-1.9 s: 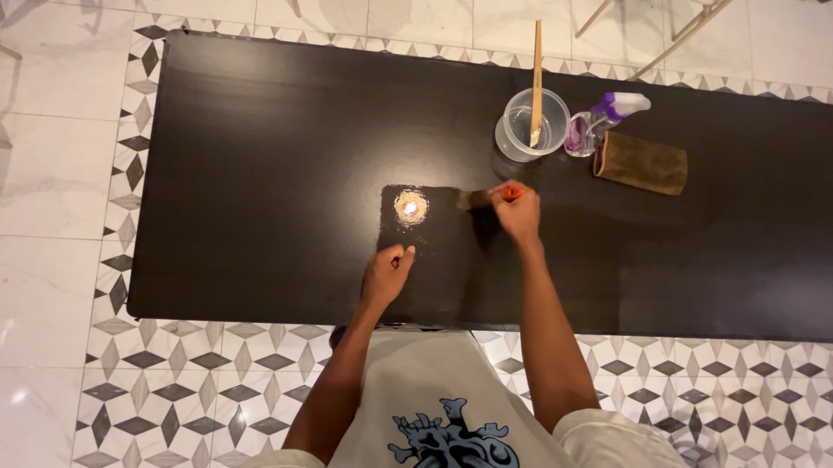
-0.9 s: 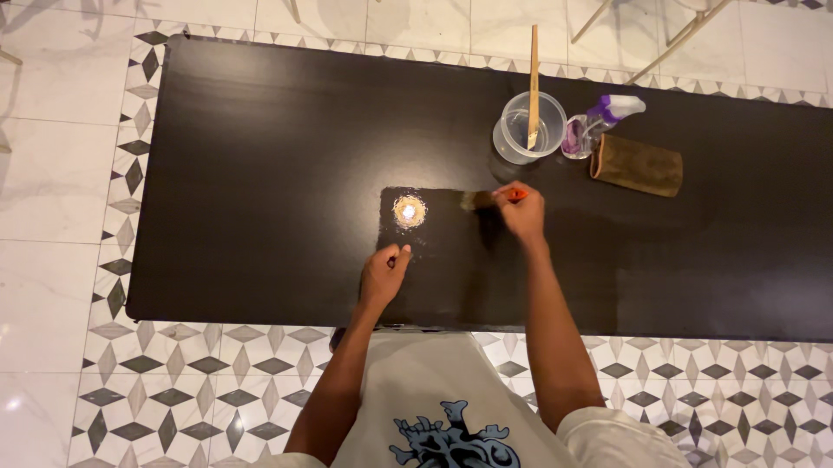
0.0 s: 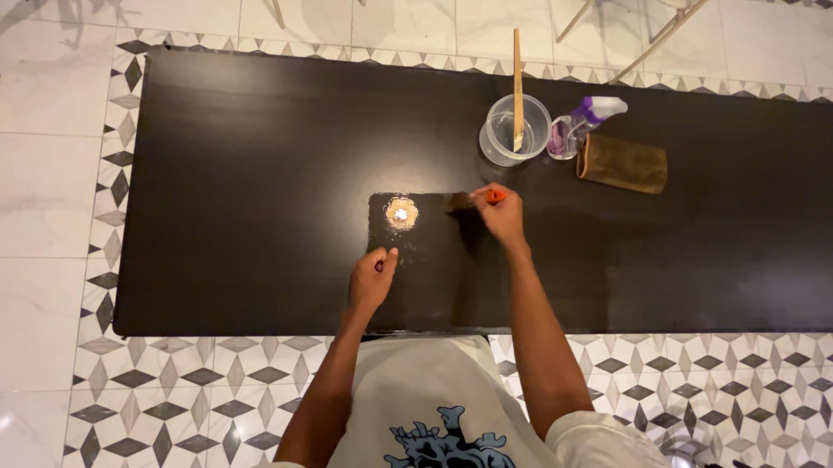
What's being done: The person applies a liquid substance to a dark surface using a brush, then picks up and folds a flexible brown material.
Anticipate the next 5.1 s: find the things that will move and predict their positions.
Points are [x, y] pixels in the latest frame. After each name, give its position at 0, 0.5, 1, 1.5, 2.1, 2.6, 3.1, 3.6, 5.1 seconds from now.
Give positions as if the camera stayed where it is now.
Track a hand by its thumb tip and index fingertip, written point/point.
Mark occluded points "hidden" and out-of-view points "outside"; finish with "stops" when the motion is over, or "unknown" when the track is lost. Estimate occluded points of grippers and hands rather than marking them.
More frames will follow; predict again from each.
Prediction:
orange-handled paintbrush: [476, 199] [473, 197] [469, 199] [481, 197] [483, 196] [489, 199] [493, 197] [502, 199] [490, 199]
left hand: [394, 250]/[383, 270] [396, 248]/[385, 268] [399, 249]/[391, 269] [402, 258]/[394, 279] [406, 256]/[400, 278] [411, 257]/[405, 279] [410, 259]/[404, 280] [406, 266]/[399, 286] [437, 240]/[437, 232]
right hand: [473, 195]/[474, 196] [474, 193]/[475, 193] [467, 196]/[470, 196] [479, 192]/[480, 192] [484, 192]/[479, 191] [492, 193]/[489, 193] [493, 191]/[493, 189] [501, 195]/[503, 194] [480, 198]/[484, 196]

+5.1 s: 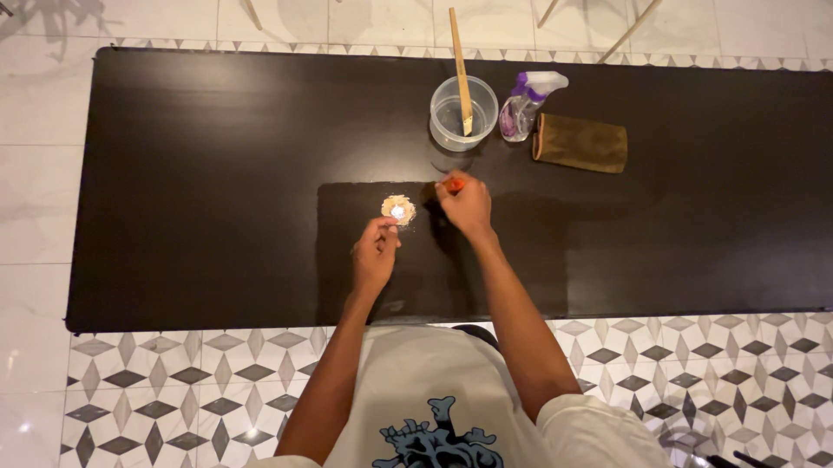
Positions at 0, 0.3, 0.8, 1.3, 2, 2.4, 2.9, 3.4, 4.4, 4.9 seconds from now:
orange-handled paintbrush: [450, 187] [512, 184] [450, 188] [487, 182] [490, 182] [466, 188] [468, 192] [523, 188] [499, 193] [551, 187]
left hand: [394, 229]/[395, 222] [389, 233]/[389, 226] [386, 237]/[387, 231] [383, 238]/[385, 232] [371, 240]/[373, 236] [363, 233]/[364, 226] [375, 240]/[377, 234] [377, 237]/[380, 233] [425, 233]/[427, 229] [423, 233]/[426, 230]
right hand: [440, 186]/[445, 184] [505, 182]/[510, 182] [444, 186]/[448, 183] [480, 184]/[487, 180] [484, 185]/[490, 181] [464, 184]/[462, 182] [457, 195]/[465, 188] [517, 190]/[524, 189] [492, 193]/[496, 190] [546, 190]/[552, 186]

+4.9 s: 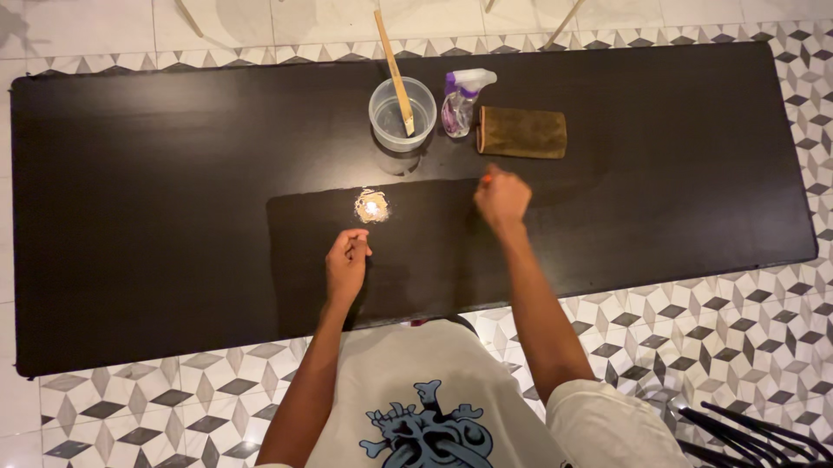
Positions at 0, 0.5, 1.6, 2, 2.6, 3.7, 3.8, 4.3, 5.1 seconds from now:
orange-handled paintbrush: [489, 175] [483, 183] [445, 189] [499, 172] [463, 186] [475, 182] [475, 184] [456, 185] [396, 195]
right hand: [485, 179]/[491, 174] [480, 179]/[486, 178] [434, 190]/[438, 188] [492, 176]/[497, 175] [447, 190]/[453, 181] [460, 182]/[465, 178] [460, 183]/[466, 178] [442, 189]/[445, 177] [393, 203]/[396, 195]

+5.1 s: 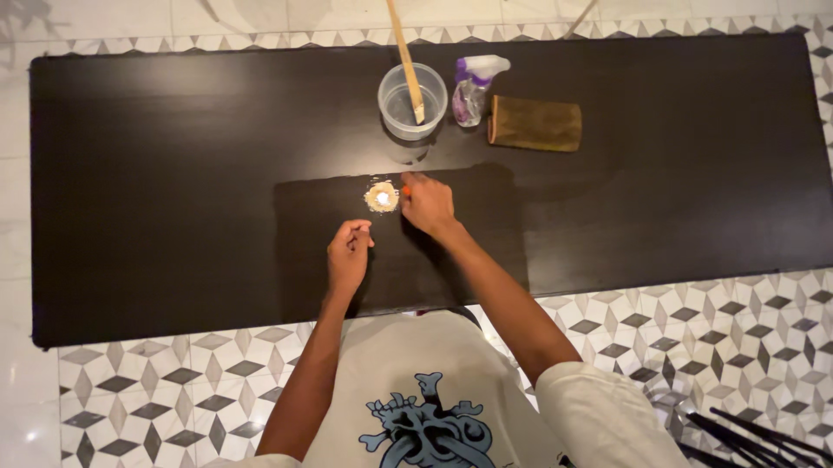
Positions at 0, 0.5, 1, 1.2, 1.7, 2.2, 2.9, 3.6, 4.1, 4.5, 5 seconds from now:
orange-handled paintbrush: [409, 186] [486, 169] [450, 193] [483, 189] [503, 213] [486, 232] [477, 226] [478, 167] stops
left hand: [366, 230]/[368, 226] [359, 236]/[363, 233] [366, 237]/[369, 233] [373, 240]/[376, 237] [384, 246]/[386, 243] [393, 253]/[395, 250] [397, 253]/[400, 249] [403, 243]/[405, 240] [397, 241]/[399, 238] [394, 240]/[397, 237] [390, 239]/[394, 235]
right hand: [405, 194]/[409, 186] [480, 173]/[486, 165] [444, 191]/[446, 191] [479, 188]/[480, 183] [505, 206]/[504, 201] [491, 242]/[479, 225] [476, 229]/[474, 218] [473, 173]/[472, 164] [470, 172]/[469, 163] [474, 167]/[473, 160] [472, 166]/[470, 158]

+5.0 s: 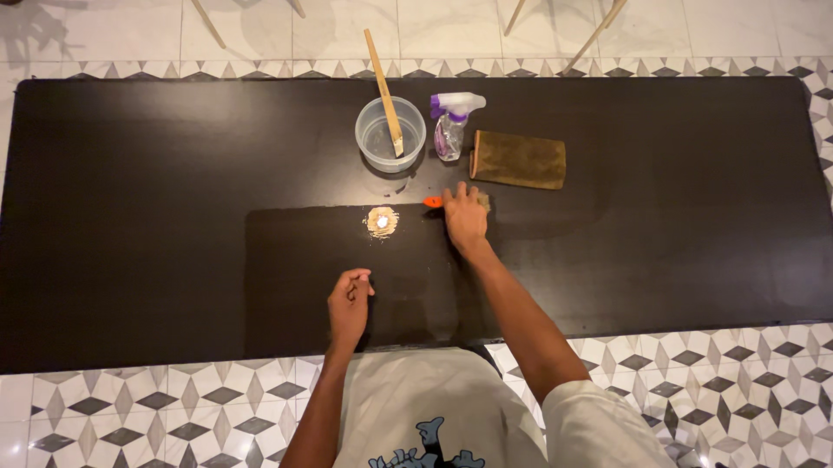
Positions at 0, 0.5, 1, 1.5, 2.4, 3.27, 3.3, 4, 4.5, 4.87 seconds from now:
orange-handled paintbrush: [457, 202] [457, 203] [454, 204] [449, 204] [443, 200] [423, 202] [422, 203] [403, 205] [380, 208] [367, 212]
left hand: [365, 277]/[369, 274] [360, 283]/[365, 279] [362, 286]/[366, 281] [359, 292]/[363, 289] [350, 279]/[354, 274] [314, 276]/[320, 273] [313, 276]/[319, 273] [294, 275]/[300, 272] [275, 277]/[282, 273] [266, 281]/[273, 277]
right hand: [452, 204]/[450, 195] [454, 205]/[451, 198] [452, 209]/[447, 198] [446, 210]/[443, 200] [439, 205]/[436, 199] [419, 209]/[414, 199] [418, 210]/[414, 200] [400, 211]/[396, 204] [377, 214]/[373, 206] [365, 219]/[362, 212]

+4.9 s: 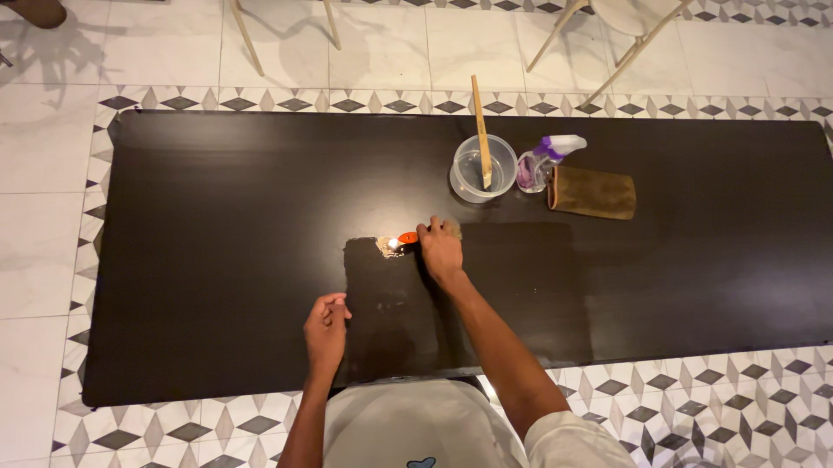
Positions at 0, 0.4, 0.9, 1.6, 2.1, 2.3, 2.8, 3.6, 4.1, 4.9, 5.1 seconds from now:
orange-handled paintbrush: [429, 234] [420, 237] [407, 237] [387, 240] [376, 243] [371, 244] [365, 241] [416, 233] [413, 231] [403, 234] [404, 236]
left hand: [341, 302]/[345, 297] [334, 305]/[339, 300] [325, 306]/[330, 302] [316, 306]/[321, 301] [310, 313]/[316, 308] [307, 311]/[313, 306] [304, 311]/[308, 306] [322, 306]/[327, 301] stops
right hand: [428, 240]/[424, 233] [418, 243]/[414, 236] [405, 243]/[401, 235] [385, 246]/[382, 239] [373, 248]/[370, 241] [369, 251]/[365, 243] [349, 242]/[349, 234] [409, 230]/[411, 226] [405, 229]/[407, 224] [395, 232]/[395, 228] [395, 234]/[395, 229]

